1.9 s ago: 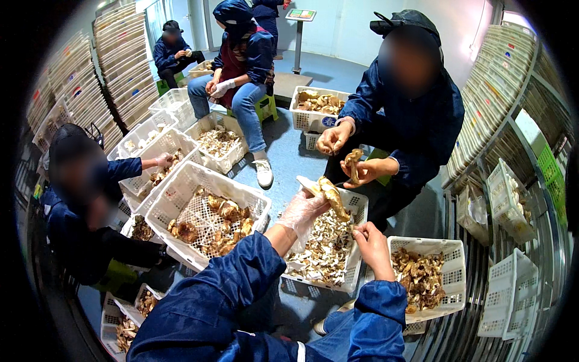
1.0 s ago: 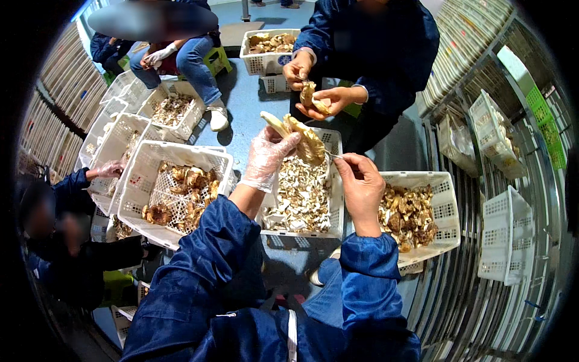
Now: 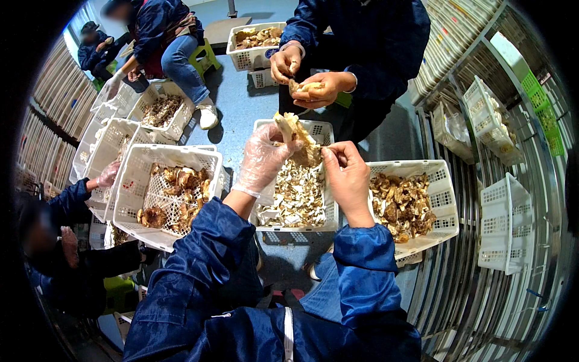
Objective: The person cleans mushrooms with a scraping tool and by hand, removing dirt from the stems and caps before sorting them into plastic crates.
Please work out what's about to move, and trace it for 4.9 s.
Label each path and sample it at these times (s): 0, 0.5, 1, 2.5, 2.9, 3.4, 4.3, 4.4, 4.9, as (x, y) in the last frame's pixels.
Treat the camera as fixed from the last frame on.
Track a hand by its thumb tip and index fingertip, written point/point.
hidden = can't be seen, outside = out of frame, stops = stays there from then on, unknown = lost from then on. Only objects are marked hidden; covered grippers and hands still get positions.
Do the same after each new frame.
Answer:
large brown-capped mushroom: (299, 137) (298, 135) (293, 145) (289, 130) (289, 131) (296, 138) (282, 127) (283, 127) (288, 127)
small metal scraping tool: (320, 148) (328, 151) (352, 143) (313, 149) (315, 151) (325, 147) (322, 155) (322, 155) (311, 155)
left hand: (301, 144)/(292, 137) (295, 140)/(294, 129) (285, 137)/(291, 120) (289, 132)/(285, 123) (289, 134)/(288, 122) (291, 139)/(294, 124) (266, 124)/(273, 116) (268, 124)/(274, 116) (282, 127)/(281, 118)
right hand: (324, 151)/(328, 151) (334, 146)/(333, 148) (349, 142)/(351, 145) (318, 154)/(320, 152) (318, 153)/(320, 153) (330, 148)/(332, 149) (328, 155)/(331, 157) (328, 155)/(330, 157) (314, 164)/(317, 158)

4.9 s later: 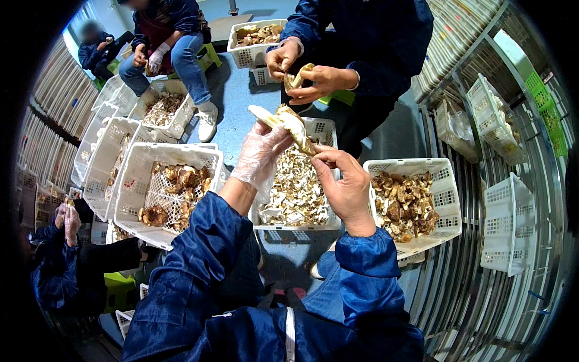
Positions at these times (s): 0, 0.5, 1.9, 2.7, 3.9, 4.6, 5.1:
large brown-capped mushroom: (289, 125) (290, 125) (274, 124) (301, 142) (293, 130) (295, 138) (294, 131)
small metal scraping tool: (312, 154) (312, 154) (317, 159) (316, 168) (302, 154) (327, 140) (302, 152)
left hand: (283, 125)/(282, 116) (289, 127)/(286, 117) (259, 121)/(267, 115) (293, 133)/(301, 129) (278, 124)/(283, 121) (283, 123)/(293, 119) (282, 126)/(289, 124)
right hand: (315, 163)/(318, 157) (316, 161)/(319, 154) (326, 159)/(329, 156) (322, 169)/(324, 165) (306, 162)/(309, 157) (331, 145)/(333, 144) (304, 161)/(307, 155)

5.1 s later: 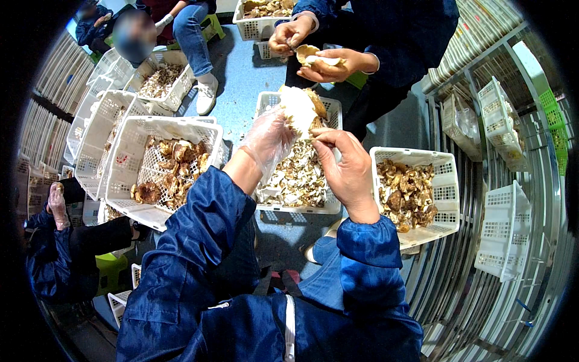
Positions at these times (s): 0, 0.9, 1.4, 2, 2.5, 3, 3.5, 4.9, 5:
large brown-capped mushroom: (303, 110) (288, 107) (298, 109) (304, 121) (285, 108) (295, 114) (302, 127) (298, 121) (298, 122)
small metal scraping tool: (313, 134) (324, 136) (311, 137) (331, 129) (326, 143) (313, 136) (328, 137) (315, 142) (315, 140)
left hand: (290, 103)/(298, 102) (275, 93)/(286, 92) (280, 104)/(292, 102) (294, 110)/(308, 108) (271, 97)/(292, 94) (284, 104)/(297, 103) (296, 120)/(307, 113) (294, 104)/(315, 100) (296, 106)/(316, 102)
right hand: (315, 144)/(318, 138) (331, 144)/(335, 140) (315, 148)/(318, 141) (344, 131)/(347, 128) (333, 149)/(336, 143) (323, 156)/(323, 146) (334, 143)/(338, 138) (320, 153)/(323, 146) (322, 151)/(326, 144)

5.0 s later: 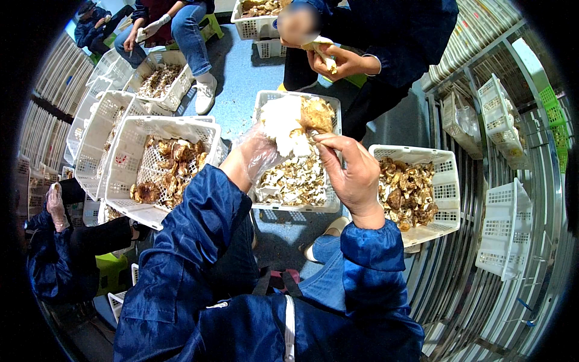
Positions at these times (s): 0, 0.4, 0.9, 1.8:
small metal scraping tool: (312, 137) (356, 123) (318, 139) (312, 138)
left hand: (294, 103)/(314, 99) (294, 107)/(311, 104) (284, 101)/(297, 97) (296, 108)/(304, 108)
right hand: (320, 148)/(323, 141) (357, 132)/(363, 129) (323, 147)/(328, 143) (317, 144)/(320, 140)

